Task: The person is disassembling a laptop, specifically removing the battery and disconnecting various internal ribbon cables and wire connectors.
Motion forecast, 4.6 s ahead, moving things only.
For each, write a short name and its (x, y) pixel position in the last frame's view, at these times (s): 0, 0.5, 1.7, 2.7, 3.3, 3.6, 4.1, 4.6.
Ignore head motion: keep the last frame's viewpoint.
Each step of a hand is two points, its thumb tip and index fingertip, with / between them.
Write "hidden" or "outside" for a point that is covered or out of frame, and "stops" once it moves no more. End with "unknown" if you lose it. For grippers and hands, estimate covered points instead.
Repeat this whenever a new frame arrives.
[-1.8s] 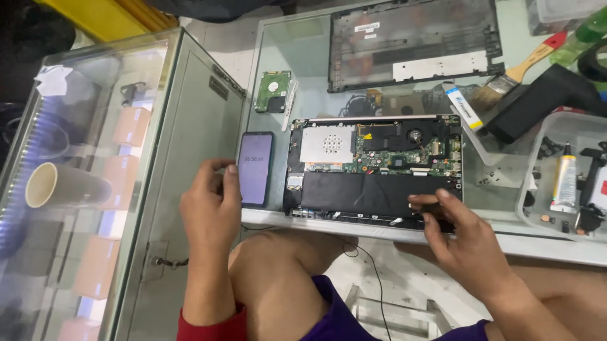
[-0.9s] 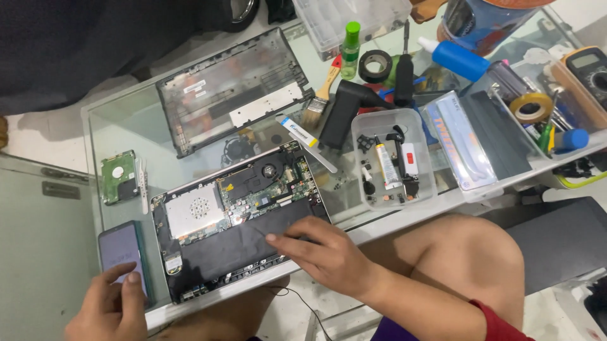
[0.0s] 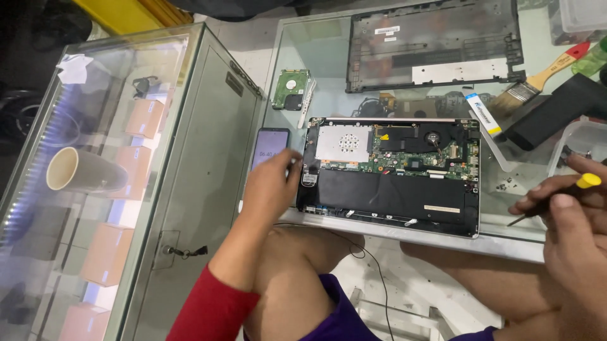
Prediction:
black screwdriver with yellow cap: (555, 200) (539, 206) (488, 213) (504, 211) (602, 202) (560, 212) (525, 210) (505, 211)
curved metal tweezers: (306, 102) hidden (412, 217) (416, 217) (493, 188) (440, 190) (441, 216) (442, 218)
left hand: (298, 163)/(300, 162) (306, 87)/(306, 83) (407, 222)/(412, 211) (411, 218)/(416, 211) (476, 195)/(476, 193) (438, 194)/(444, 183) (435, 217)/(439, 211) (438, 217)/(441, 209)
right hand: (565, 197)/(571, 163) (538, 208)/(548, 179) (489, 216)/(485, 202) (506, 212)/(501, 198) outside (567, 204)/(578, 193) (532, 207)/(557, 203) (508, 215)/(525, 209)

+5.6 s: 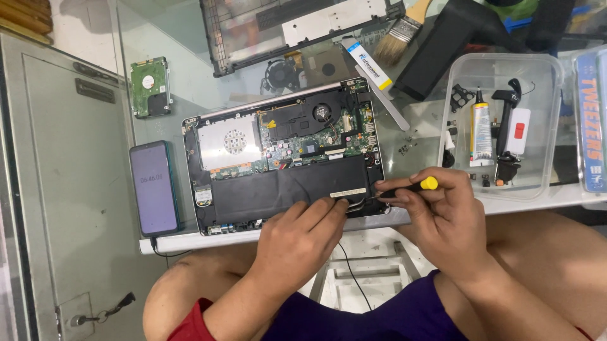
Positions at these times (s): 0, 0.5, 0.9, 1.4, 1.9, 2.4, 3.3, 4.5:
black screwdriver with yellow cap: (403, 190) (403, 190) (402, 191) (403, 192) (404, 192) (462, 173) (421, 168) (391, 194)
curved metal tweezers: (352, 207) (354, 206) (353, 206) (352, 203) (353, 203) (346, 195) (321, 185) (283, 206)
left hand: (339, 210)/(343, 205) (341, 208)/(345, 204) (343, 213)/(345, 203) (343, 213)/(343, 201) (342, 212)/(344, 202) (337, 207)/(340, 192) (312, 193)/(314, 178) (300, 221)/(277, 164)
right hand: (405, 193)/(418, 183) (405, 192)/(418, 183) (404, 194)/(418, 185) (406, 193)/(417, 184) (407, 193)/(420, 183) (467, 172)/(495, 165) (415, 171)/(426, 161) (380, 201)/(375, 173)

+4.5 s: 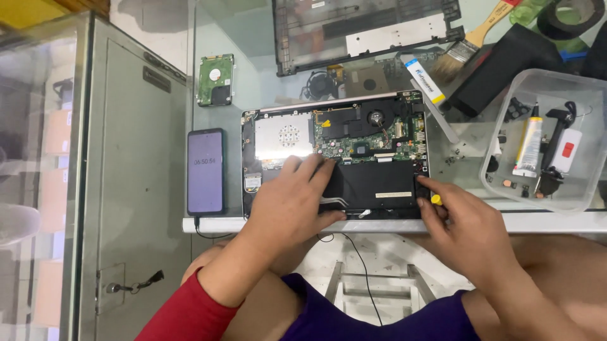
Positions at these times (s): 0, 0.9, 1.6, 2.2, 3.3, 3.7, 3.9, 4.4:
black screwdriver with yellow cap: (435, 201) (430, 197) (480, 183) (429, 185) (446, 182) (439, 182) (434, 172) (430, 153)
curved metal tweezers: (329, 201) (332, 184) (333, 185) (333, 186) (328, 186) (312, 179) (291, 174) (249, 164)
flat black laptop battery: (340, 187) (340, 187) (340, 187) (334, 186) (337, 181) (337, 172) (336, 164) (331, 158)
left hand: (344, 217)/(329, 161) (341, 217)/(325, 167) (336, 218)/(325, 168) (333, 217)/(324, 167) (332, 209)/(328, 170) (323, 188)/(306, 175) (302, 179)/(289, 163) (256, 168)/(255, 164)
right hand: (423, 207)/(421, 180) (418, 202)/(421, 158) (465, 182)/(454, 151) (422, 190)/(415, 169) (425, 184)/(417, 161) (416, 183)/(410, 160) (411, 161)/(406, 151) (403, 146)/(412, 143)

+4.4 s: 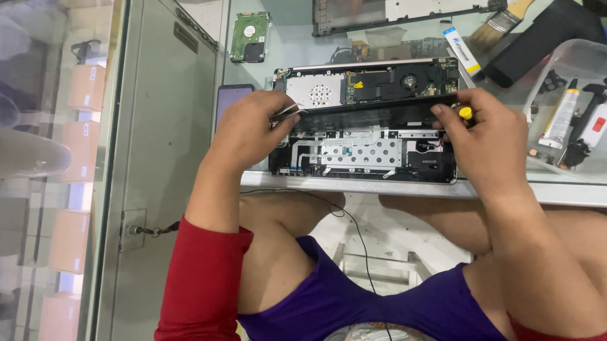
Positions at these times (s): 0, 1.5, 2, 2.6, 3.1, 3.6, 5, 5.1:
black screwdriver with yellow cap: (466, 115) (504, 178) (501, 183) (503, 187) (479, 192) (491, 195) (392, 225) (388, 226)
curved metal tweezers: (285, 113) (322, 177) (286, 158) (302, 35) outside hidden (309, 54) (309, 54)
flat black laptop battery: (365, 116) (390, 136) (386, 138) (387, 90) outside outside outside outside
left hand: (293, 117)/(291, 114) (314, 143)/(322, 150) (311, 162)/(265, 87) (294, 83)/(293, 97) outside outside (404, 236)/(404, 213) (394, 232)/(391, 216)
right hand: (439, 106)/(447, 104) (481, 156)/(486, 124) (477, 162)/(482, 133) (496, 151)/(479, 125) (448, 185)/(427, 179) (461, 181)/(443, 182) (401, 233)/(399, 232) (398, 235)/(416, 227)

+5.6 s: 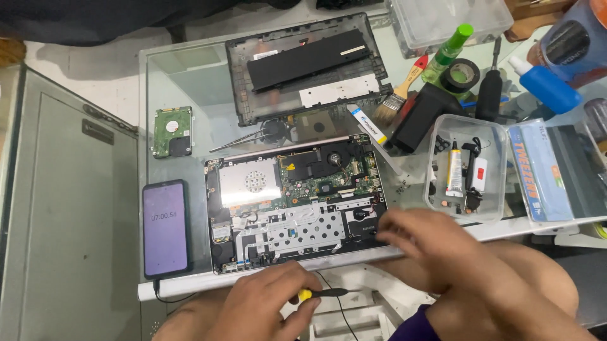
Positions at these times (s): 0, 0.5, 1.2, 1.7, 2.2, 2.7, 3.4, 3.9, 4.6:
black screwdriver with yellow cap: (327, 294) (287, 278) (271, 264) (264, 280) (256, 278) (171, 251) (146, 256) (146, 261) (146, 266)
left hand: (316, 301)/(317, 290) (284, 271)/(281, 274) (267, 257)/(265, 255) (264, 279)/(262, 269) (259, 272)/(259, 268) (152, 240)/(130, 212) (126, 240)/(111, 217) (127, 242)/(112, 217) (129, 249)/(115, 221)
right hand: (380, 242)/(384, 230) (387, 245)/(379, 195) (388, 174)/(376, 157) (382, 149)/(366, 141) (385, 137)/(375, 130) (394, 229)/(393, 214) (381, 233)/(352, 215) (380, 246)/(349, 214) (375, 198)/(352, 215)

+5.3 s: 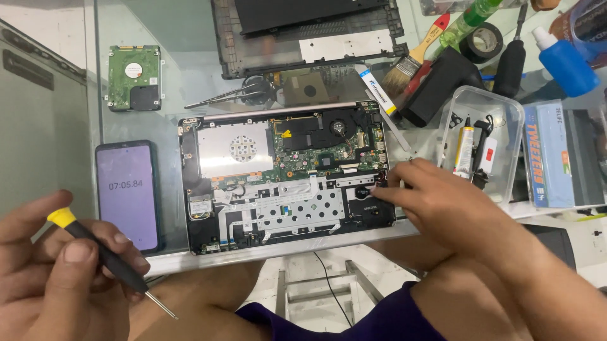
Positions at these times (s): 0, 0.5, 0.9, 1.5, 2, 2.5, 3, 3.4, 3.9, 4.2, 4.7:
black screwdriver with yellow cap: (109, 260) (119, 255) (112, 238) (57, 232) (141, 246) (318, 222) (320, 217) (318, 217) (316, 217) (299, 201) (315, 198)
left hand: (79, 244)/(64, 197) (99, 236)/(71, 195) (91, 228)/(85, 227) (13, 225)/(21, 199) (97, 221)/(118, 254) (325, 222)/(328, 207) (323, 213)/(324, 205) (320, 212)/(322, 203) (319, 212)/(320, 204) (312, 208)/(316, 192) (317, 195)/(323, 182)
right hand: (410, 202)/(375, 191) (378, 251)/(363, 196) (353, 230)/(338, 213) (342, 210)/(329, 197) (334, 188)/(328, 173) (341, 193)/(328, 185) (344, 191)/(326, 182) (342, 191)/(324, 182) (340, 190)/(324, 181) (338, 187)/(335, 184) (346, 185)/(338, 182)

